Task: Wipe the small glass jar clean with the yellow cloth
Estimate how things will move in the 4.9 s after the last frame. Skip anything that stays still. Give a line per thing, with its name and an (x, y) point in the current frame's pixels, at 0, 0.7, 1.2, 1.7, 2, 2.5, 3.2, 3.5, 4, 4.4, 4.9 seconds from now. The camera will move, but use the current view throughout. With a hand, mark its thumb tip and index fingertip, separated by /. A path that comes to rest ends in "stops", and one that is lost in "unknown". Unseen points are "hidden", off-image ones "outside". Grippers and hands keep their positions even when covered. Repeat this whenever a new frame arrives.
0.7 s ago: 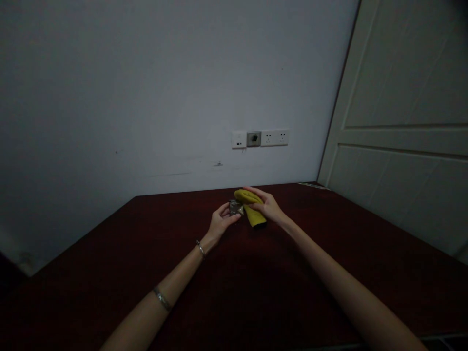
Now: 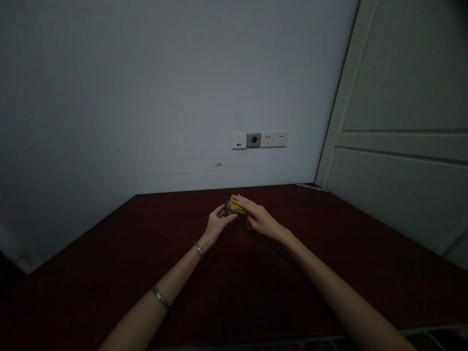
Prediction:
small glass jar: (230, 208) (231, 210) (232, 210) (234, 212) (231, 211) (231, 210) (229, 214) (238, 215) (233, 212) stops
yellow cloth: (239, 208) (240, 208) (247, 211) (248, 216) (243, 214) (244, 215) (237, 211) (250, 222) (247, 213) stops
left hand: (236, 216)/(231, 205) (237, 219)/(231, 205) (237, 217)/(231, 205) (241, 221)/(234, 206) (239, 220)/(233, 206) (239, 218)/(234, 206) (242, 224)/(235, 207) (243, 226)/(235, 208) (236, 215)/(235, 210) (235, 214)/(238, 213) (240, 229)/(235, 206)
right hand: (251, 217)/(232, 201) (250, 217)/(233, 200) (253, 215)/(238, 194) (242, 209)/(237, 199) (240, 215)/(235, 204) (241, 213)/(236, 204) (239, 217)/(233, 209) (243, 205)/(239, 199) (238, 220)/(238, 197) (235, 227)/(239, 195) (234, 220)/(238, 196)

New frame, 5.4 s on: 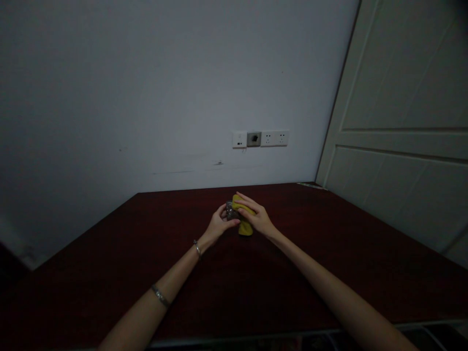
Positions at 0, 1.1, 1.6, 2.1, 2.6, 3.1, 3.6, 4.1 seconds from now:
left hand: (239, 222)/(233, 205) (241, 227)/(233, 205) (243, 229)/(234, 205) (243, 230)/(233, 206) (245, 232)/(236, 206) (246, 232)/(236, 205) (245, 228)/(236, 206) (244, 227)/(233, 205)
right hand: (240, 210)/(235, 201) (241, 204)/(238, 197) (242, 204)/(238, 199) (239, 210)/(233, 204) (237, 214)/(230, 209) (236, 216)/(229, 212) (239, 210)/(233, 206) (240, 207)/(235, 202)

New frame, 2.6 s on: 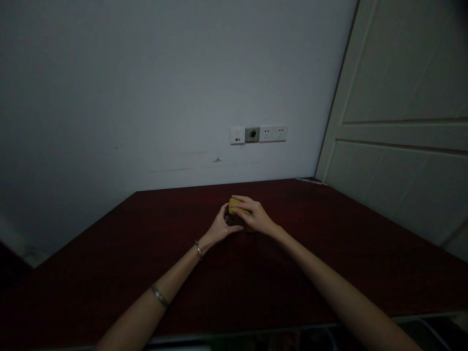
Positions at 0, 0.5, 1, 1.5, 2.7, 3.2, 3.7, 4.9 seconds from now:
small glass jar: (232, 216) (231, 217) (231, 214) (233, 212) (233, 208) stops
yellow cloth: (237, 207) (236, 206) (241, 209) (245, 216) stops
left hand: (244, 229)/(234, 203) (244, 228)/(235, 202) (244, 225)/(234, 202) (243, 223)/(232, 202) (241, 219)/(232, 201) stops
right hand: (235, 211)/(229, 206) (235, 213)/(228, 209) (237, 207)/(232, 203) (238, 204)/(234, 199) stops

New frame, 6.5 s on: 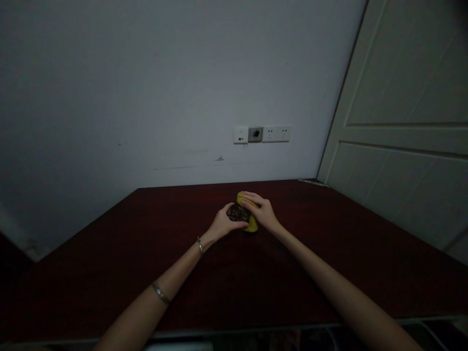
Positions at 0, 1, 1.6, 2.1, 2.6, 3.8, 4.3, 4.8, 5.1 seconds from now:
yellow cloth: (249, 213) (246, 208) (248, 209) (246, 211) (249, 217) (241, 206) (245, 210) (247, 214) (244, 212)
left hand: (247, 225)/(239, 205) (239, 210)/(241, 213) (244, 227)/(240, 205) (245, 227)/(239, 208) (247, 231)/(239, 209) (246, 228)/(237, 204) (246, 226)/(238, 205) (245, 225)/(238, 204) (243, 221)/(237, 204)
right hand: (242, 203)/(239, 197) (236, 223)/(240, 192) (236, 212)/(241, 192) (241, 211)/(235, 203) (242, 203)/(237, 200) (239, 211)/(233, 208) (240, 208)/(236, 204) stops

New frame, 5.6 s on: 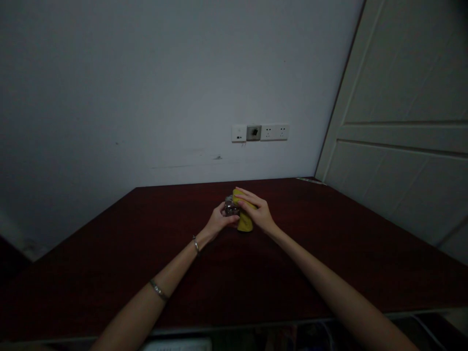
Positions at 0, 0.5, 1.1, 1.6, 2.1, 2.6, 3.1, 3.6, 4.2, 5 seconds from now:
yellow cloth: (244, 212) (243, 212) (236, 204) (237, 203) (236, 204) (249, 212) (247, 209) stops
left hand: (240, 217)/(236, 204) (239, 218)/(237, 206) (241, 219)/(234, 207) (242, 225)/(235, 206) (244, 224)/(236, 208) (245, 226)/(239, 206) (240, 213)/(239, 212) (237, 210)/(240, 215) (241, 224)/(236, 204) (244, 223)/(235, 202)
right hand: (240, 203)/(236, 196) (239, 204)/(235, 197) (235, 211)/(229, 206) (234, 210)/(229, 206) (234, 212)/(229, 208) (244, 194)/(239, 192) (242, 211)/(236, 193) (235, 222)/(235, 190) (234, 215)/(236, 191) (240, 205)/(235, 196)

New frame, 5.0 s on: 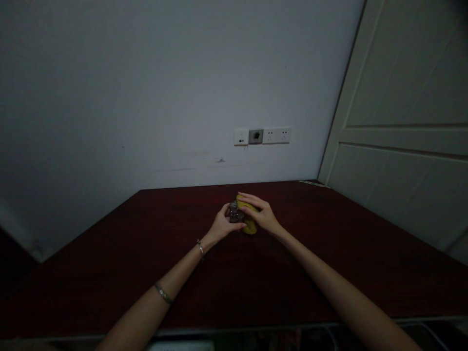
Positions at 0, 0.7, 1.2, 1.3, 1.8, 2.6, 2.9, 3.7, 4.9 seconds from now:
right hand: (243, 209)/(239, 199) (242, 207)/(238, 199) (241, 210)/(238, 201) (242, 207)/(239, 199) (241, 209)/(238, 200) (238, 215)/(233, 207) (240, 210)/(236, 203) stops

